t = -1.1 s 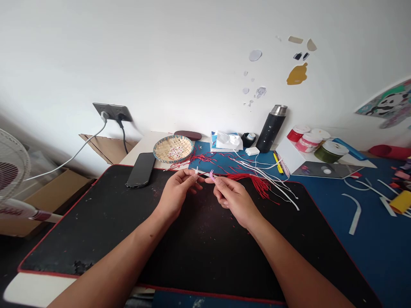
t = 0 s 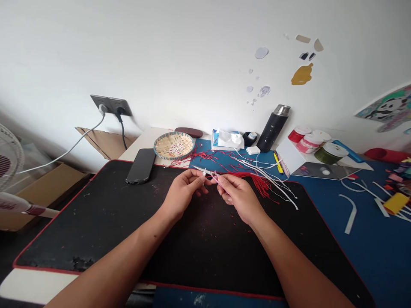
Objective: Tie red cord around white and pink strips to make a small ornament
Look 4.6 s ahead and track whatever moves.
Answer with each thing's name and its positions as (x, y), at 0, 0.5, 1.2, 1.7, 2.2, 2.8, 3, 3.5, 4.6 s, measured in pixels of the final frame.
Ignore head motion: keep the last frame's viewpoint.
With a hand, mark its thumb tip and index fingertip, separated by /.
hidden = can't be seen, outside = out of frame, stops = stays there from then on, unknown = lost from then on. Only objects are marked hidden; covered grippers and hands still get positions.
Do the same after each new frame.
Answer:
pink tweezers: (217, 179) (219, 181) (212, 180) (212, 179) (212, 180) (212, 182) (212, 183) (219, 202) (212, 186)
small white strip ornament with red cord: (204, 173) (205, 173) (204, 173) (206, 175) (206, 176) (208, 177) (209, 177) (210, 177) (210, 180)
left hand: (209, 176)/(205, 178) (209, 176)/(205, 178) (209, 176)/(205, 179) (210, 179)/(206, 181) (210, 179)/(206, 180) (209, 182)/(209, 182) (210, 182)/(210, 182) (213, 181)/(210, 182) (214, 183)/(210, 184)
right hand: (217, 176)/(211, 183) (217, 175)/(211, 181) (212, 182)/(208, 183) (216, 182)/(211, 181) (216, 183)/(211, 181) (216, 184)/(210, 183) (215, 185)/(209, 185) (210, 184)/(209, 195) (212, 188)/(213, 199)

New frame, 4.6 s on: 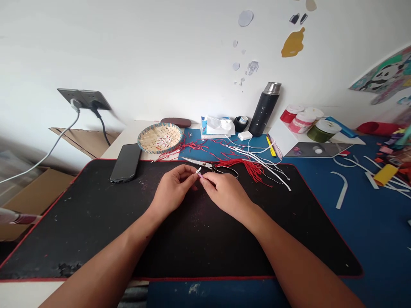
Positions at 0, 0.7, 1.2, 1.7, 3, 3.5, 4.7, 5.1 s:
pink tweezers: (202, 176) (202, 179) (202, 180) (211, 168) stops
small white strip ornament with red cord: (198, 171) (199, 174) (198, 174) (197, 168) (199, 172) (199, 172) (205, 180) (205, 177)
left hand: (202, 173)/(199, 175) (201, 176)/(198, 179) (202, 177)/(198, 179) (200, 171)/(197, 173) (206, 174)/(201, 176) (205, 173)/(202, 175) (210, 182)/(205, 182) (210, 181)/(204, 180)
right hand: (202, 179)/(204, 190) (206, 181)/(206, 183) (207, 182)/(207, 186) (205, 170)/(202, 174) (204, 173)/(203, 175) stops

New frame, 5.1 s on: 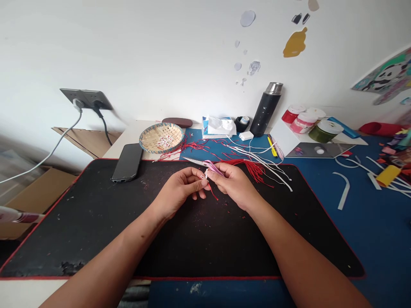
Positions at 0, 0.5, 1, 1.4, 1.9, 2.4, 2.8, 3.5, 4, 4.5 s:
pink tweezers: (215, 169) (214, 170) (214, 169) (215, 170) (207, 168) (205, 169) (205, 169) (202, 176) (202, 178) (202, 182)
small white strip ornament with red cord: (207, 177) (205, 175) (206, 175) (204, 172) (193, 163) (194, 165) (196, 165) (197, 171) (196, 175) (198, 179)
left hand: (212, 181)/(205, 180) (210, 179)/(205, 180) (210, 179)/(205, 181) (208, 176)/(203, 177) (198, 166)/(193, 169) (201, 168)/(195, 170) (202, 169)/(196, 171) (201, 175)/(196, 177) (201, 180)/(199, 179) (202, 185)/(201, 183)
right hand: (207, 171)/(207, 176) (206, 172)/(208, 179) (206, 171)/(209, 178) (206, 172)/(208, 178) (205, 170)/(200, 173) (206, 172)/(201, 177) (205, 173)/(202, 179) (204, 180)/(204, 185) (204, 181)/(202, 187) (206, 185)/(206, 190)

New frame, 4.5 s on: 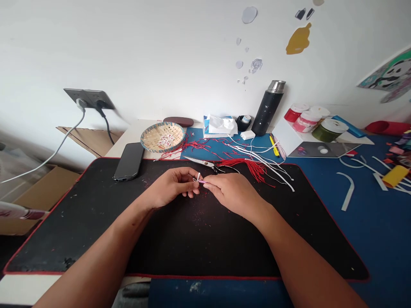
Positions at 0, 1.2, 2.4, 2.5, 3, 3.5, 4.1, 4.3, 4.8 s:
pink tweezers: (202, 181) (206, 182) (214, 163) (213, 163) (215, 165) (213, 163) (213, 166) stops
small white strip ornament with red cord: (198, 178) (200, 178) (204, 172) (206, 174) (209, 177) (205, 172) stops
left hand: (202, 185)/(202, 182) (205, 183)/(204, 181) (209, 175)/(198, 172) (211, 178)/(201, 174) (213, 179)/(200, 177) (209, 175)/(198, 172) stops
right hand: (206, 184)/(207, 190) (209, 185)/(213, 194) (209, 163)/(206, 169) (209, 164)/(207, 170) (208, 166)/(211, 175) (209, 165)/(210, 175) (206, 169)/(208, 176) stops

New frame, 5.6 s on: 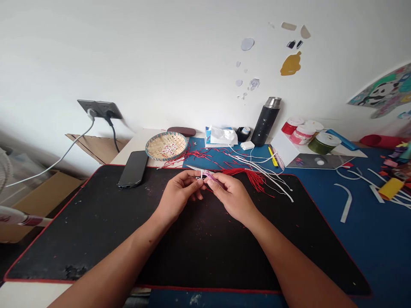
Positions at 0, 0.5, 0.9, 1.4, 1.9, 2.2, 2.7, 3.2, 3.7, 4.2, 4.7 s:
pink tweezers: (211, 178) (212, 178) (212, 178) (212, 178) (212, 180) (211, 180) (212, 182) (213, 183) (212, 184) (214, 183) (218, 174)
small white strip ornament with red cord: (202, 177) (203, 178) (203, 179) (203, 178) (204, 180) (203, 181) (204, 181) (204, 181) (203, 182) (200, 179) (208, 185)
left hand: (207, 180)/(203, 176) (208, 181)/(205, 177) (208, 182)/(206, 178) (208, 181)/(205, 177) (208, 184)/(206, 174) (209, 185)/(207, 176) (209, 186)/(208, 173) (210, 186)/(208, 177) (210, 185)/(209, 180) (205, 181)/(205, 175) (211, 189)/(207, 188)
right hand: (208, 179)/(205, 186) (211, 179)/(204, 181) (212, 179)/(205, 180) (211, 181)/(205, 180) (211, 182)/(208, 188) (211, 183)/(212, 192) (210, 185)/(211, 193) (211, 184)/(211, 192) (210, 186)/(209, 191) (209, 184)/(210, 192) (212, 177)/(210, 183)

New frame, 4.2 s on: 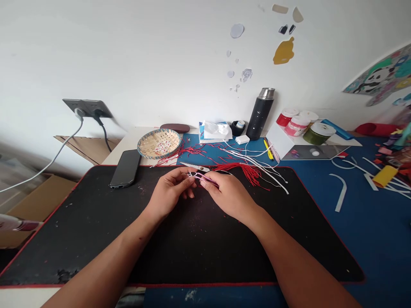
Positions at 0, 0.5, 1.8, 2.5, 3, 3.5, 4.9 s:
pink tweezers: (207, 180) (211, 170) (207, 172) (207, 171) (206, 171) (205, 172) (202, 171)
small white strip ornament with red cord: (193, 175) (201, 181) (199, 182) (200, 180) (199, 181) (200, 180) (194, 174)
left hand: (198, 177)/(198, 172) (204, 185)/(200, 185) (202, 183)/(198, 191) (203, 182)/(200, 186) (202, 180)/(199, 191) (202, 179)/(199, 189) (195, 172)/(194, 183)
right hand: (202, 180)/(204, 189) (204, 173)/(204, 179) (200, 177)/(207, 184) (200, 174)/(205, 181) (199, 176)/(206, 183) (198, 176)/(204, 182) (202, 172)/(200, 183)

